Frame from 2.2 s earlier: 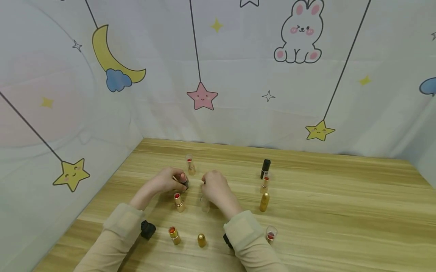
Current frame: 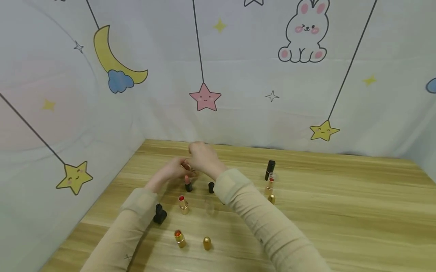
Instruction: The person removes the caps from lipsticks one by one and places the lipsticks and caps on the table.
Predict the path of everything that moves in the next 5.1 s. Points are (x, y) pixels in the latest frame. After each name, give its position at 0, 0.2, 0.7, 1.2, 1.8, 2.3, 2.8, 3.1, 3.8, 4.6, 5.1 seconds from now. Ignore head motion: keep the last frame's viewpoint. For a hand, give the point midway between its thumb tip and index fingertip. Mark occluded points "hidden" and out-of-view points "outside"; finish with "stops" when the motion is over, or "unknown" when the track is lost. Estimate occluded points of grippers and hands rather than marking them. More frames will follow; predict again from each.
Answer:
rose-gold lipstick with red tip: (192, 171) (192, 171) (192, 170) (192, 169) (191, 160) (194, 157) (197, 156) (197, 156) (199, 157) (195, 157) (191, 156)
clear plastic lipstick cap: hidden hidden hidden hidden (195, 154) (200, 152) (202, 152) (204, 153) (206, 154) (214, 149) (216, 152)
left hand: (191, 171) (193, 172) (191, 172) (192, 171) (190, 163) (191, 160) (193, 160) (194, 160) (195, 161) (189, 162) (186, 163)
right hand: (187, 158) (187, 159) (190, 160) (192, 159) (194, 149) (199, 149) (204, 148) (205, 149) (207, 150) (214, 145) (215, 150)

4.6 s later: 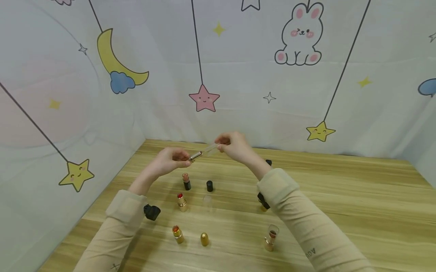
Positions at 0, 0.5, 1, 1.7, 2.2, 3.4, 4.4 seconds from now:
rose-gold lipstick with red tip: (194, 156) (190, 155) (187, 160) (190, 166) stops
clear plastic lipstick cap: (212, 148) (214, 152) (213, 159) (211, 166) (210, 167) hidden hidden
left hand: (188, 161) (185, 162) (186, 164) (189, 169) (189, 169) (182, 165) (219, 157)
right hand: (212, 145) (213, 150) (212, 155) (209, 162) (206, 163) (206, 161) (242, 148)

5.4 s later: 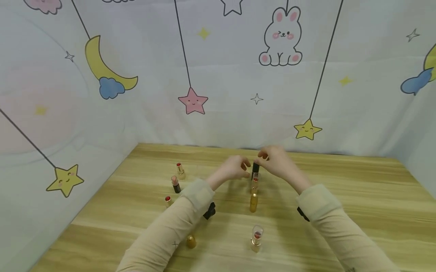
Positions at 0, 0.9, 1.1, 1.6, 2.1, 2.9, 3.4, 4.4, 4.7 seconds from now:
square black lipstick cap: (256, 166) (256, 165) (256, 165) (261, 168) (265, 167) (265, 165) (268, 165) (275, 167) (276, 168)
right hand: (252, 159) (246, 164) (248, 165) (259, 163) (264, 163) (264, 162) (266, 161) (273, 163) (274, 164)

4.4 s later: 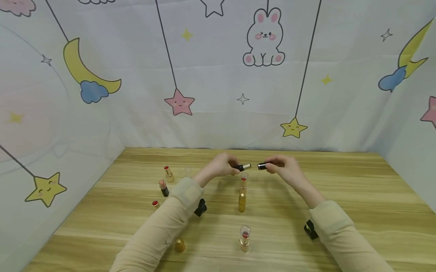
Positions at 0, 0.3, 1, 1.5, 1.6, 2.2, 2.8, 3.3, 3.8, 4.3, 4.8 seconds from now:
square black lipstick cap: (262, 166) (263, 167) (259, 171) (258, 174) stops
left hand: (236, 170) (235, 170) (236, 172) (237, 172) (237, 172) (235, 175) (235, 175) (234, 175) (229, 177) (228, 183) (235, 188)
right hand: (261, 162) (261, 164) (257, 168) (253, 170) (252, 171) (250, 173) (250, 173) (250, 175) (253, 172) (249, 164) (241, 171)

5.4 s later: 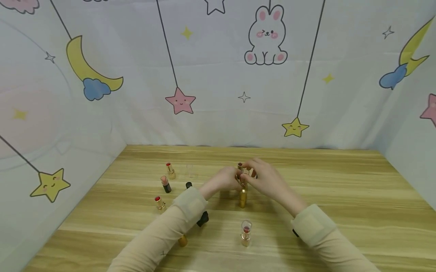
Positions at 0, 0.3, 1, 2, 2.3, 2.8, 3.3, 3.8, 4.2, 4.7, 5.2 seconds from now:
clear plastic lipstick cap: (245, 175) (246, 175) (246, 175) (251, 177) (252, 175) (252, 175) (252, 176) (253, 176) (253, 176) (255, 175) (257, 175)
right hand: (236, 172) (236, 172) (236, 173) (246, 172) (249, 172) (251, 172) (251, 173) (252, 173) (252, 173) (254, 172) (256, 171)

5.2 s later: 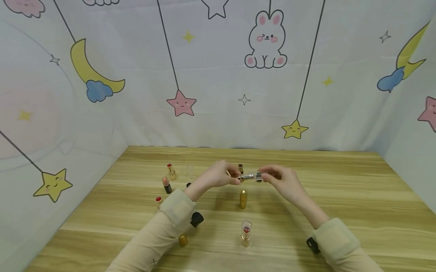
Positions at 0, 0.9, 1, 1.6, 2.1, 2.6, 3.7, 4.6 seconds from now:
rose-gold lipstick with red tip: (245, 178) (244, 177) (243, 177) (242, 177) (240, 177) (238, 178) (237, 181) (236, 184)
clear plastic lipstick cap: (257, 176) (260, 175) (261, 175) (262, 176) (263, 176) (264, 178) (262, 184) (262, 188)
right hand: (256, 172) (261, 171) (261, 172) (263, 172) (263, 173) (262, 174) (257, 181) (255, 184)

